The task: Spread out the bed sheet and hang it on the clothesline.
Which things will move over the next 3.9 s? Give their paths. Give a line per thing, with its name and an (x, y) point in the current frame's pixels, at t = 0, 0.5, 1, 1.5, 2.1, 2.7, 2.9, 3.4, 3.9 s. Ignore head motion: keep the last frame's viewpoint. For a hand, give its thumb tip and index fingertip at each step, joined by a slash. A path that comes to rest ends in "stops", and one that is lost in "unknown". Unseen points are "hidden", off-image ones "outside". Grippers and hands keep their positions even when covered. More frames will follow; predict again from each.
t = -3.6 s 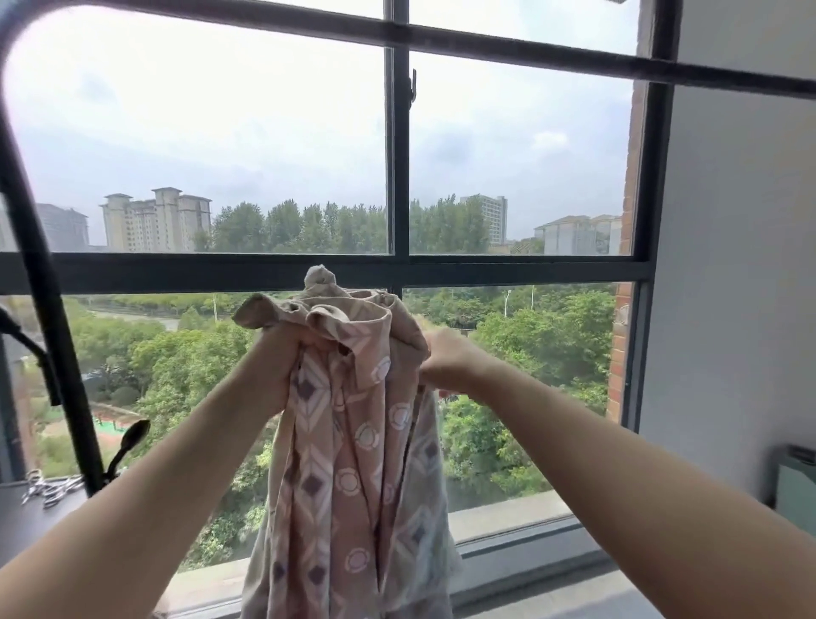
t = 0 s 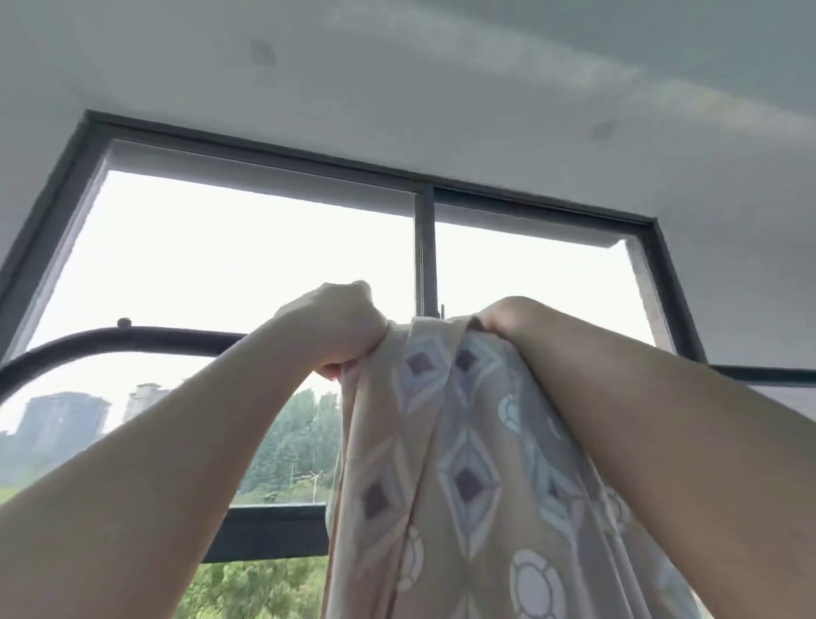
beige patterned bed sheet: (465, 472) (479, 519) (506, 604) outside outside (471, 551) (467, 443) (459, 508) (495, 615)
left hand: (374, 318)/(364, 342) (373, 308)/(357, 353) (401, 334)/(391, 332) outside/(383, 504) outside (400, 285)/(409, 290) (406, 208)/(411, 202) (366, 332)/(368, 359) (413, 367)/(366, 302)
right hand: (471, 343)/(479, 359) (469, 308)/(478, 336) (536, 359)/(532, 332) outside/(589, 498) outside (526, 287)/(517, 267) (508, 210)/(505, 185) (482, 340)/(490, 375) (604, 361)/(578, 327)

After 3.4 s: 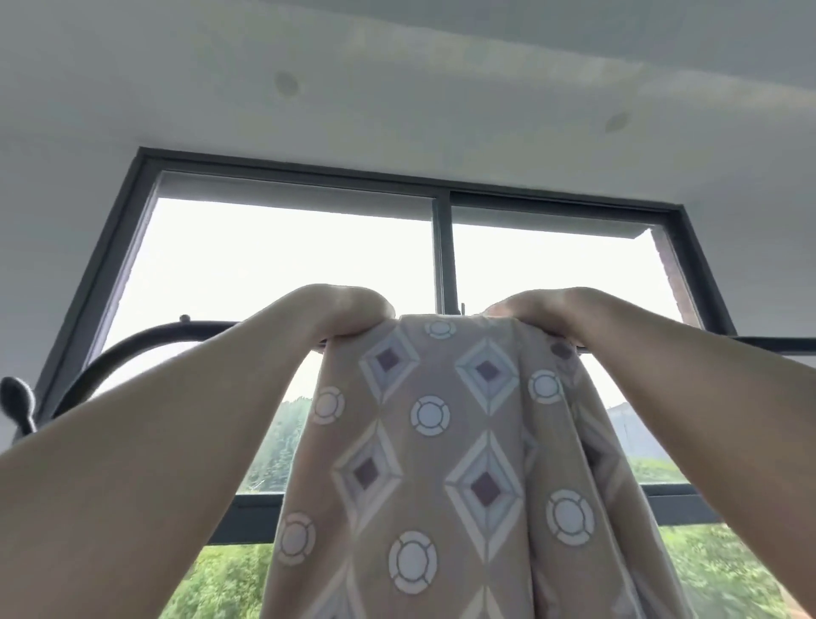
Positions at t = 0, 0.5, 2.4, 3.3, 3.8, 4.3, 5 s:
beige patterned bed sheet: (459, 466) (478, 534) (441, 499) (419, 542) (429, 540) (447, 542) (444, 508)
left hand: (378, 324)/(378, 345) (408, 345)/(373, 298) (351, 291)/(339, 305) (283, 269)/(287, 296) unknown
right hand: (477, 327)/(488, 359) (559, 334)/(553, 312) (498, 296)/(509, 330) (452, 303)/(448, 272) (486, 293)/(464, 309) (505, 293)/(491, 312) (594, 315)/(575, 324)

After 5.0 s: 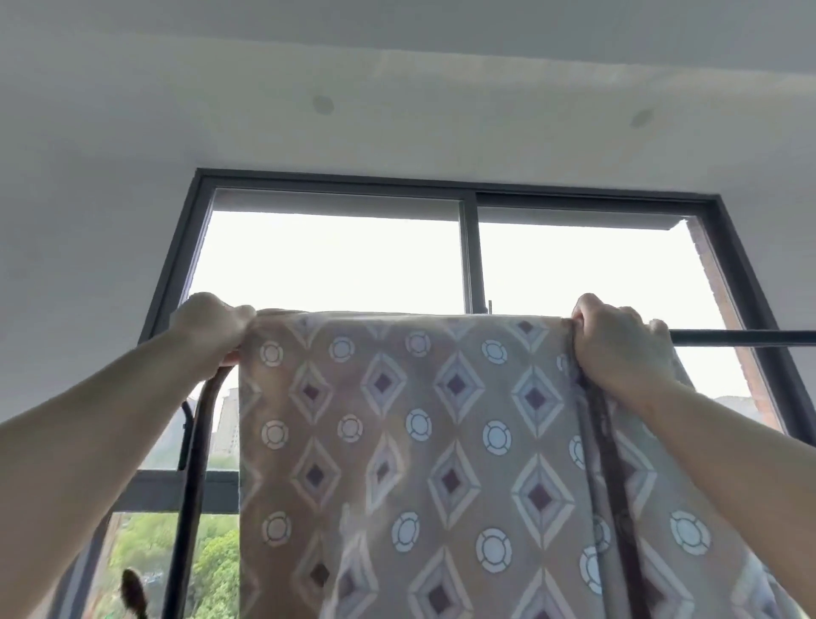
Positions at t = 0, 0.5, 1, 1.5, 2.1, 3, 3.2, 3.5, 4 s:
beige patterned bed sheet: (465, 466) (398, 457) (209, 458) (264, 487) (428, 484) (509, 481) (516, 478) (486, 459) (480, 468)
left hand: (252, 312)/(248, 332) (239, 279)/(242, 274) outside (88, 321)/(96, 323) (417, 302)/(419, 314) (473, 295)/(458, 323) (477, 299)/(492, 310) (502, 247)/(486, 289) (479, 273)/(467, 318)
right hand: (589, 316)/(574, 324) (412, 287)/(409, 305) (207, 285)/(186, 299) (216, 291)/(230, 310) (483, 295)/(493, 332) (665, 298)/(680, 322) (646, 333)/(656, 349) (535, 253)/(545, 292) (633, 289)/(615, 286)

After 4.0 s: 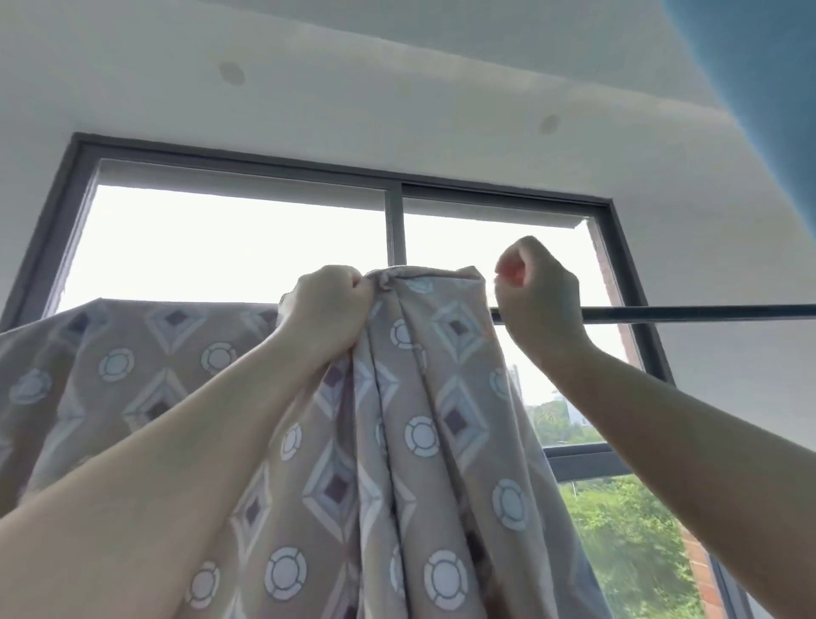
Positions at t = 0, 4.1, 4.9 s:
beige patterned bed sheet: (363, 459) (240, 418) (248, 440)
left hand: (368, 264)/(354, 309) (304, 294)/(276, 281) (329, 291)/(274, 280)
right hand: (509, 281)/(494, 277) (276, 285)/(259, 296) (317, 305)/(314, 304)

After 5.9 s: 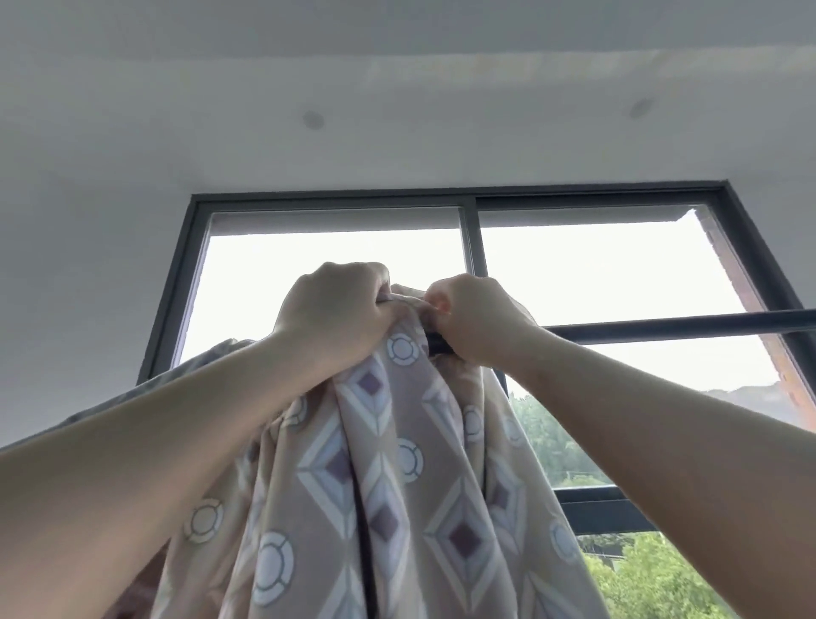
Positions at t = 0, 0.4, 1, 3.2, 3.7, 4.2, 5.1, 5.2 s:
beige patterned bed sheet: (370, 472) (338, 444) (350, 473) (529, 479) (441, 452) (376, 470) (373, 499) (373, 498)
left hand: (404, 286)/(378, 307) (322, 278)/(312, 302) (338, 295)/(341, 315) (539, 306)/(564, 300) unknown
right hand: (431, 307)/(424, 325) (363, 269)/(363, 278) (393, 323)/(382, 332) (613, 295)/(618, 309) (443, 245)/(431, 255) (446, 325)/(439, 332) (433, 332)/(427, 323) (424, 326)/(431, 321)

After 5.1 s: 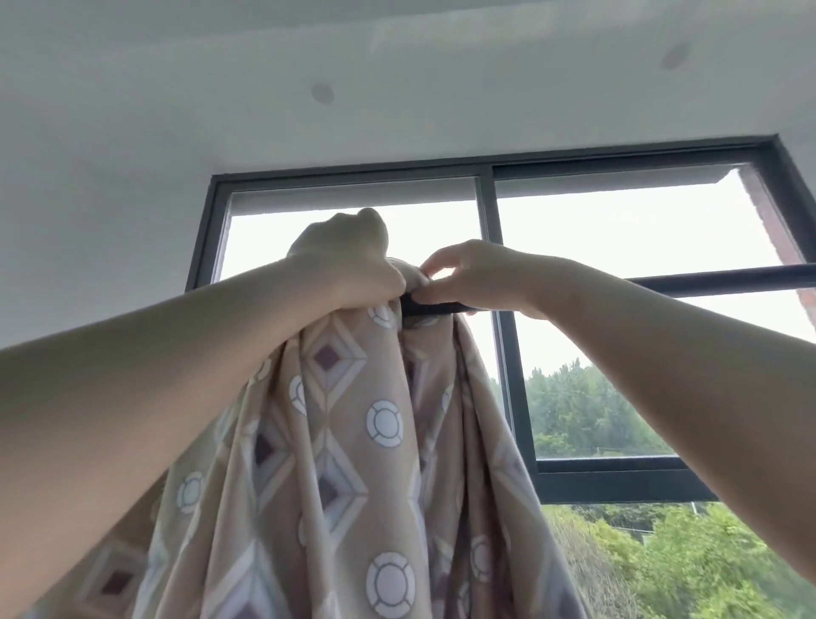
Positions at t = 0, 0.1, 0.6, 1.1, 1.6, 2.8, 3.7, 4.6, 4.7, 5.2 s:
beige patterned bed sheet: (351, 453) (351, 452) (337, 429) (383, 432) (450, 445) (657, 442) (724, 452) (716, 443) (716, 449) (712, 432)
left hand: (399, 274)/(378, 251) (393, 272)/(376, 248) (341, 271)/(357, 288) (394, 230)/(400, 265) (411, 277)/(399, 296) (623, 254)/(612, 283) (645, 249)/(599, 281) (651, 252)/(606, 302) (637, 255)/(603, 309) (678, 262)/(631, 284)
right hand: (410, 297)/(408, 289) (400, 291)/(414, 287) (363, 252)/(362, 252) (448, 272)/(450, 286) (581, 269)/(578, 278) outside outside (758, 244)/(728, 265) (786, 241)/(758, 261) (805, 237)/(795, 256)

